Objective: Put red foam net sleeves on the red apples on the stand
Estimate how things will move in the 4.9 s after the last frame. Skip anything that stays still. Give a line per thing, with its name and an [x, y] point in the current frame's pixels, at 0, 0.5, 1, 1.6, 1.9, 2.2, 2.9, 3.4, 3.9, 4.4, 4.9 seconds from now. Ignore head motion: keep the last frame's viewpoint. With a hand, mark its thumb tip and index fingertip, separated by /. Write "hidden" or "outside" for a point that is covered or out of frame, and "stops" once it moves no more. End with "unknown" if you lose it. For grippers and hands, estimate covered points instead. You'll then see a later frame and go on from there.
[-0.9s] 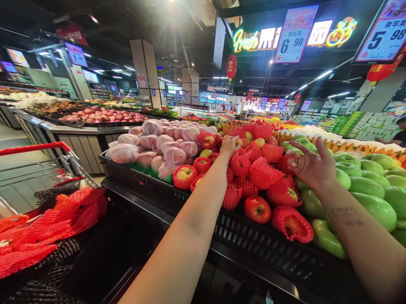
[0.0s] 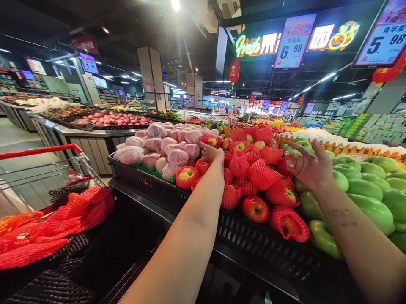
red apple in red foam net: [209, 142] [222, 145] [235, 136] [247, 141] [253, 143] stops
yellow-red apple: [207, 156] [207, 156] [207, 156] [207, 156] [207, 156] hidden hidden hidden hidden [261, 140] [270, 161]
red foam net sleeve: [263, 175] [263, 175] [263, 175] [263, 175] [263, 175] [263, 175] [268, 170] [273, 166] [279, 167] [274, 164] [282, 160]
left hand: [216, 150]/[200, 143] [228, 152]/[215, 143] [240, 142]/[227, 131] unknown
right hand: [309, 138]/[289, 143] [308, 137]/[286, 144] [307, 137]/[287, 144] [305, 138]/[286, 144] [305, 139]/[285, 144] [303, 141]/[287, 148] [270, 177]/[263, 162] [274, 167]/[264, 160] [286, 163]/[291, 161] [270, 169]/[274, 156] [271, 171]/[271, 150]

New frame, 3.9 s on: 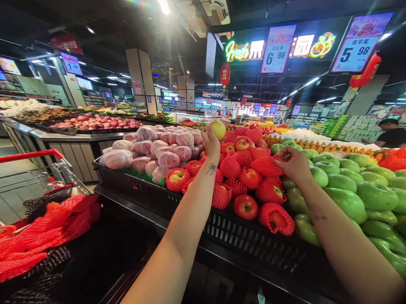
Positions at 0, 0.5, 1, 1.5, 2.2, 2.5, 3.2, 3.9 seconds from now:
yellow-red apple: hidden [247, 140] [257, 160] [254, 151] [258, 143] [266, 149] [266, 153] [265, 156]
red foam net sleeve: [266, 165] [262, 163] [269, 159] [261, 149] [261, 142] [267, 149] [268, 153] [270, 155]
right hand: [273, 161]/[277, 160] [259, 168]/[262, 155] [259, 170]/[259, 149] [262, 161]/[258, 149] [260, 159]/[262, 155] [279, 143]/[272, 149] [280, 141]/[266, 149] [267, 149]/[261, 152]

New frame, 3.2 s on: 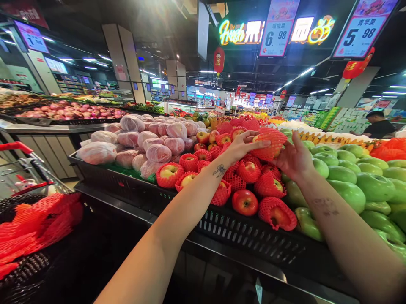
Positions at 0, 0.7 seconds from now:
right hand: [284, 131]/[266, 140] [268, 140]/[261, 144]

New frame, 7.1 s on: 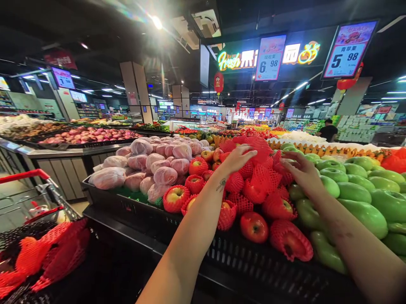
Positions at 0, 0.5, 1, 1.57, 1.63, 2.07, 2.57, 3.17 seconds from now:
bunch of red foam net sleeves: [263, 175] [271, 180] hidden hidden hidden hidden hidden hidden
red foam net sleeve: hidden [269, 166] [276, 169] [281, 168] [280, 169] [276, 173] [280, 164] [281, 162]
yellow-red apple: hidden hidden hidden hidden hidden hidden [235, 141] [251, 147]
left hand: [256, 152]/[260, 152] [222, 146]/[224, 147] [226, 163]/[217, 160] [219, 165]/[222, 150] [219, 164]/[224, 151] unknown
right hand: [278, 161]/[280, 155] [276, 166]/[279, 163] [281, 164]/[284, 166] [286, 173]/[294, 175] [284, 171]/[294, 174] [277, 170]/[286, 174] [287, 152]/[289, 160] [283, 165]/[286, 156]

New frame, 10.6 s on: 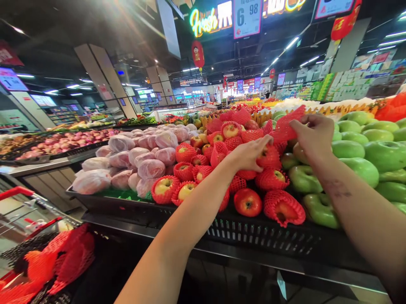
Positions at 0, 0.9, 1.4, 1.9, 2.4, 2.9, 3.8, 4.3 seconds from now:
red foam net sleeve: hidden [293, 124] [304, 107] [284, 109] [281, 113] [284, 112] [282, 133] [273, 128]
red foam net sleeve: [219, 155] [219, 155] [219, 155] [223, 144] [243, 142] [257, 143] hidden hidden
left hand: [261, 166]/[273, 141] [239, 142]/[225, 146] [220, 149]/[219, 151] [217, 152]/[220, 135] [228, 157]/[237, 137] [254, 161]/[239, 130] [206, 132]/[209, 132] [207, 134]/[202, 132]

